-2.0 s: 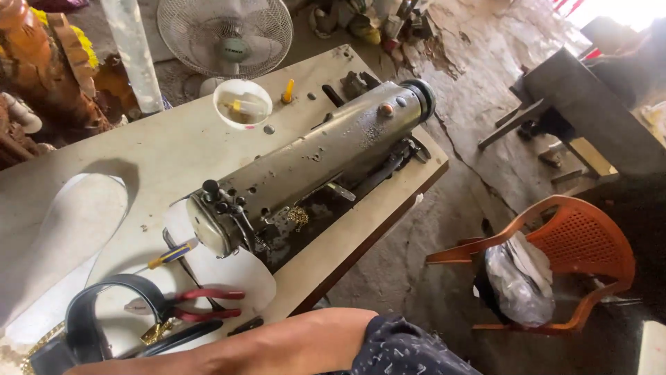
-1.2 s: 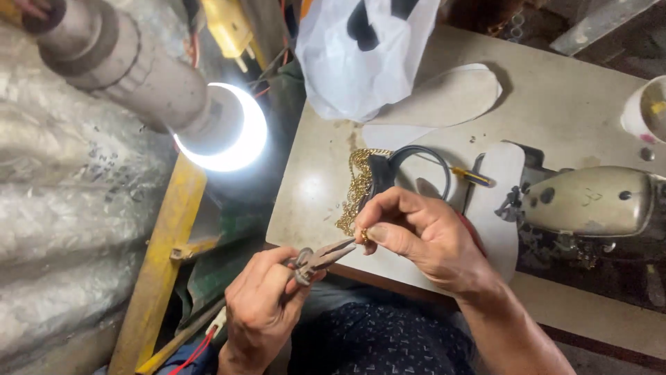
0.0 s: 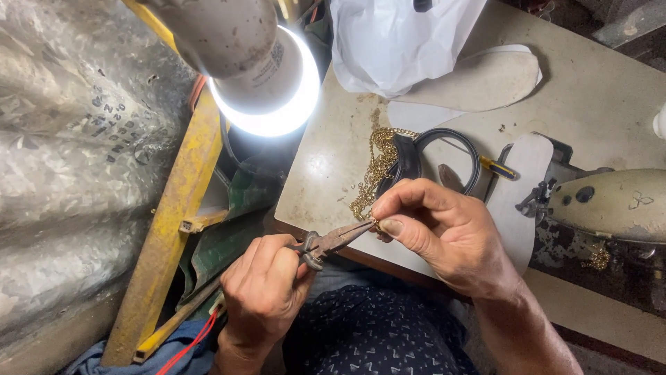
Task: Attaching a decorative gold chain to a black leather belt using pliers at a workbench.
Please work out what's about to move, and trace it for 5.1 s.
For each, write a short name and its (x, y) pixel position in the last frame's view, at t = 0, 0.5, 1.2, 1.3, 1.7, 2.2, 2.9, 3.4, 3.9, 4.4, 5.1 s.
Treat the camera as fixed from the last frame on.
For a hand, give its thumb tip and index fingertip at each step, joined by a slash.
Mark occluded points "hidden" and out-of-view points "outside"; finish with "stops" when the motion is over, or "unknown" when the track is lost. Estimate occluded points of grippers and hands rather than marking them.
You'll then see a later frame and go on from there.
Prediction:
needle-nose pliers: (318, 247) (321, 248) (310, 237) (308, 238) (315, 237) (309, 239) (311, 240) (306, 241) (310, 243) stops
yellow-handled screwdriver: (498, 168) (498, 168) (498, 168) (498, 168) (498, 168) (498, 168) (512, 145) (408, 227) (409, 229) (412, 234) (388, 245)
small gold chain link: (377, 224) (374, 220) (350, 202) (347, 203) (355, 203) (343, 203) (356, 203) (360, 203) (370, 206) (373, 209) (371, 199)
left hand: (308, 252)/(289, 270) (307, 253)/(292, 267) (317, 238)/(306, 242) (316, 237)/(305, 241) (321, 237)/(311, 243) (319, 236)/(309, 240) (289, 246)/(302, 241) (284, 246)/(290, 234) (305, 261)/(289, 231) (305, 268)/(289, 229) (301, 259)/(293, 232)
right hand: (388, 223)/(379, 217) (387, 224)/(376, 213) (484, 243)/(486, 226) (485, 265)/(488, 249) (464, 265)/(473, 258) (486, 251)/(502, 238) (519, 183)/(526, 168) (436, 262)/(419, 225) (437, 257)/(417, 223) (436, 263)/(414, 237) (390, 264)/(366, 248)

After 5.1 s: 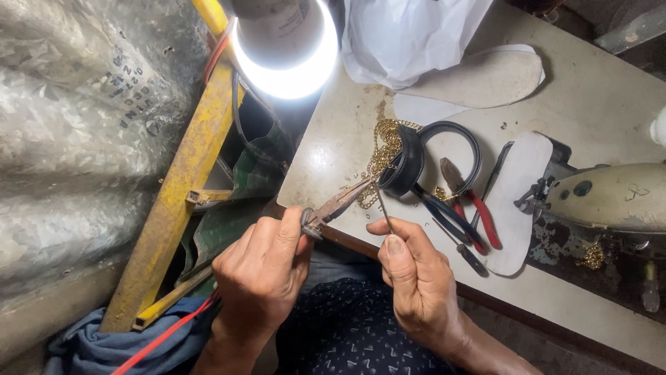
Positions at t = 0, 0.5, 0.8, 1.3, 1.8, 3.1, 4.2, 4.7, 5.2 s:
needle-nose pliers: (318, 218) (334, 221) (334, 224) (333, 226) (321, 211) (349, 226) (341, 188) (327, 186) (323, 185)
yellow-handled screwdriver: (389, 226) (379, 226) (377, 224) (375, 223) (385, 234) (494, 199) stops
small gold chain link: (375, 179) (378, 178) (378, 179) (375, 180) (355, 169) (393, 192) (390, 211) (382, 214) (376, 219)
left hand: (305, 233)/(297, 208) (309, 230)/(317, 214) (322, 233)/(325, 223) (339, 237)/(335, 226) (318, 220)/(314, 210) (358, 237)/(354, 233) (382, 216)/(370, 204) (374, 218)/(358, 205) (367, 216)/(354, 205)
right hand: (391, 244)/(367, 230) (376, 246)/(357, 232) (369, 244)/(356, 227) (371, 239)/(365, 216) (390, 250)/(375, 243) (402, 199)/(399, 188) (402, 216)/(395, 214) (391, 218)/(388, 218) (387, 222)/(383, 224)

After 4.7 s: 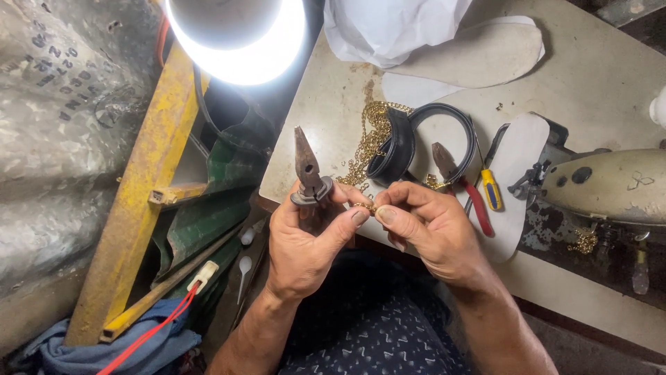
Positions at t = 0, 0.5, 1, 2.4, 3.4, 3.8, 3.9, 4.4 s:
needle-nose pliers: (310, 181) (305, 179) (328, 159) (386, 221) stops
black leather belt with gold chain: (398, 147) (398, 147) (398, 147) (398, 147) (398, 147) (398, 147) (398, 147) (438, 139)
black-handled cutting pliers: hidden hidden hidden (447, 207) (575, 83) (554, 120) stops
small gold chain link: (370, 208) (364, 215) (432, 198) (556, 247) (565, 253) (563, 254) (560, 252) (545, 261)
left hand: (362, 214)/(344, 201) (354, 212)/(341, 200) (322, 173)/(322, 181) (438, 213)/(468, 202) (611, 99)/(627, 95) (515, 139)/(508, 136) (489, 178)/(486, 162) (480, 188)/(467, 189)
right hand: (381, 212)/(378, 211) (377, 218)/(372, 219) (441, 205)/(434, 201) (558, 258)/(551, 251) (565, 261)/(564, 258) (567, 260)/(565, 255) (566, 260)/(561, 254) (546, 271)/(548, 270)

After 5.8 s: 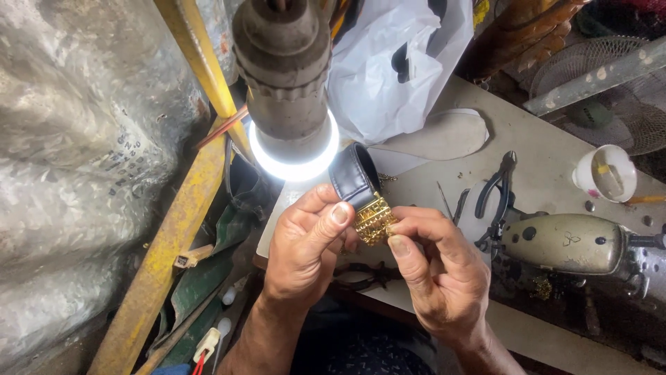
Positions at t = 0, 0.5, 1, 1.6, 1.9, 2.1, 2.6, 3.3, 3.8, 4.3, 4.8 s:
needle-nose pliers: (375, 275) (375, 275) (375, 275) (375, 275) (375, 275) (375, 275) (375, 275) (375, 275) (375, 275) (389, 272) (380, 269)
black leather belt with gold chain: (355, 178) (351, 183) (353, 183) (354, 184) (354, 184) (354, 185) (359, 190) (342, 196) (341, 199) (352, 186) (350, 179)
small gold chain link: (390, 228) (397, 224) (397, 223) (404, 223) (407, 223) (407, 225) (410, 230) hidden hidden hidden hidden
left hand: (347, 209)/(345, 203) (356, 218)/(355, 213) (362, 221)/(363, 198) (375, 226)/(370, 201) (376, 226)/(371, 200) (377, 226)/(371, 201) (378, 231)/(372, 195) (369, 236)/(360, 213) (355, 232)/(354, 225) (385, 281)/(378, 259) (379, 279)/(369, 264)
right hand: (398, 240)/(394, 234) (407, 233)/(402, 227) (410, 229)/(406, 221) (417, 229)/(412, 220) (418, 227)/(416, 220) (418, 231)/(416, 220) (414, 237)/(422, 229) (406, 235)/(418, 221) (403, 228)/(414, 217) (438, 210)/(445, 198) (437, 210)/(443, 197)

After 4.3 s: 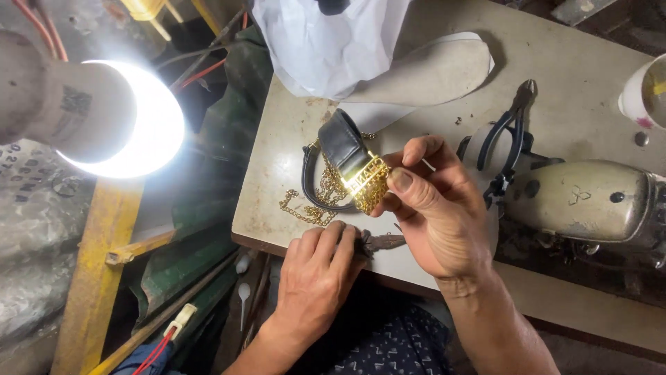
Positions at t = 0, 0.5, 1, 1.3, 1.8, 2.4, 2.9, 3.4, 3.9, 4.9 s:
needle-nose pliers: (366, 244) (357, 241) (265, 257) (233, 237) (213, 231) (221, 230) (232, 229) (268, 195) (268, 189) (289, 186)
black leather belt with gold chain: (344, 147) (352, 140) (320, 140) (285, 145) (271, 151) (271, 150) (277, 154) (299, 171) (310, 171) (328, 174)
left hand: (362, 253)/(351, 231) (354, 252)/(340, 237) (276, 266)/(244, 295) (214, 246)/(214, 272) (198, 249)/(199, 251) (211, 251)/(204, 235) (223, 248)/(223, 247) (288, 226)/(299, 240) (307, 218)/(307, 230) (330, 224)/(332, 236)
right hand: (395, 176)/(405, 160) (397, 175)/(407, 158) (349, 166)/(363, 153) (311, 170)/(325, 155) (299, 175)/(317, 161) (299, 183)/(320, 165) (305, 185)/(329, 171) (335, 220)/(356, 205) (349, 225)/(372, 211) (367, 215)/(368, 205)

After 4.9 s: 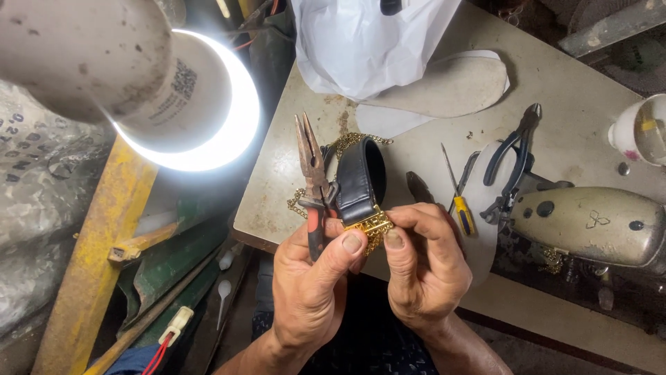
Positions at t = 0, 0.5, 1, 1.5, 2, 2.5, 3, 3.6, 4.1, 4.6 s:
needle-nose pliers: (316, 192) (307, 197) (308, 202) (310, 198) (304, 195) (299, 198) (299, 199) (284, 242) (310, 274) (312, 276)
black leather belt with gold chain: (357, 182) (350, 187) (350, 189) (352, 183) (352, 185) (350, 191) (345, 194) (347, 190) (356, 197) (353, 203)
left hand: (357, 236)/(356, 247) (354, 238)/(350, 252) (362, 241)/(359, 253) (365, 232)/(355, 260) (365, 233)/(357, 258) (361, 242)/(351, 267) (353, 247)/(337, 272) (302, 271)/(305, 249) (296, 297)/(277, 271) (282, 283)/(267, 286)
right hand: (394, 229)/(395, 218) (403, 234)/(403, 224) (401, 232)/(399, 228) (397, 233)/(392, 231) (396, 234)/(387, 222) (386, 240)/(387, 233) (377, 243)/(388, 237) (382, 237)/(392, 228) (389, 256)/(400, 245) (394, 263)/(398, 252)

